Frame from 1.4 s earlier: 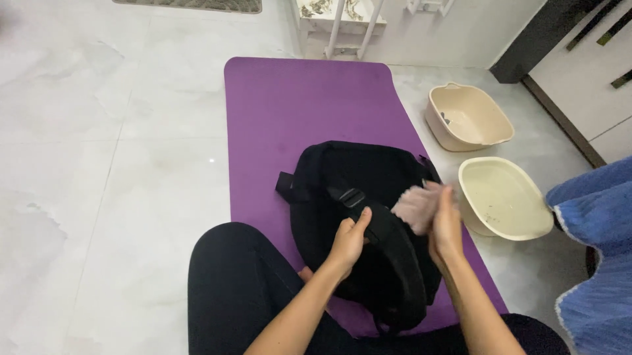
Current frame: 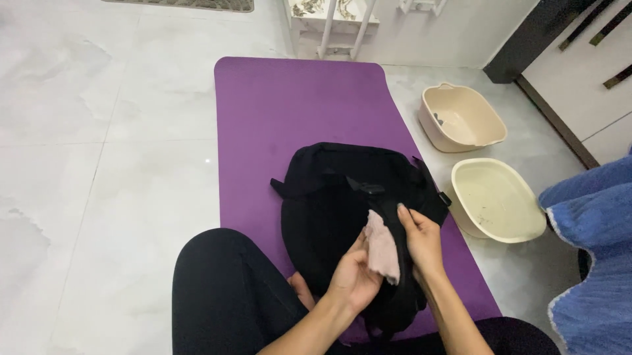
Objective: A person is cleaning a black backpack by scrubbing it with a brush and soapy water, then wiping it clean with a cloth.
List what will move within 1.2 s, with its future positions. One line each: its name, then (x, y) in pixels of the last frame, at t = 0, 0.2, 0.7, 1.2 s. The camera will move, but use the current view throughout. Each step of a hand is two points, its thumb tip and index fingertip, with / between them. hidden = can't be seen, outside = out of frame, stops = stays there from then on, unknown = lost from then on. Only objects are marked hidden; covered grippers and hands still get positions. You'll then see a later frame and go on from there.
pale pink cloth: (382, 248) (377, 256) (361, 251) (385, 242)
left hand: (369, 253)/(371, 224) (374, 249)/(358, 239) (362, 220)/(361, 235) (380, 236)/(381, 228)
right hand: (401, 212)/(392, 217) (388, 229)/(385, 227) (387, 247)/(385, 243) (394, 258)/(386, 250)

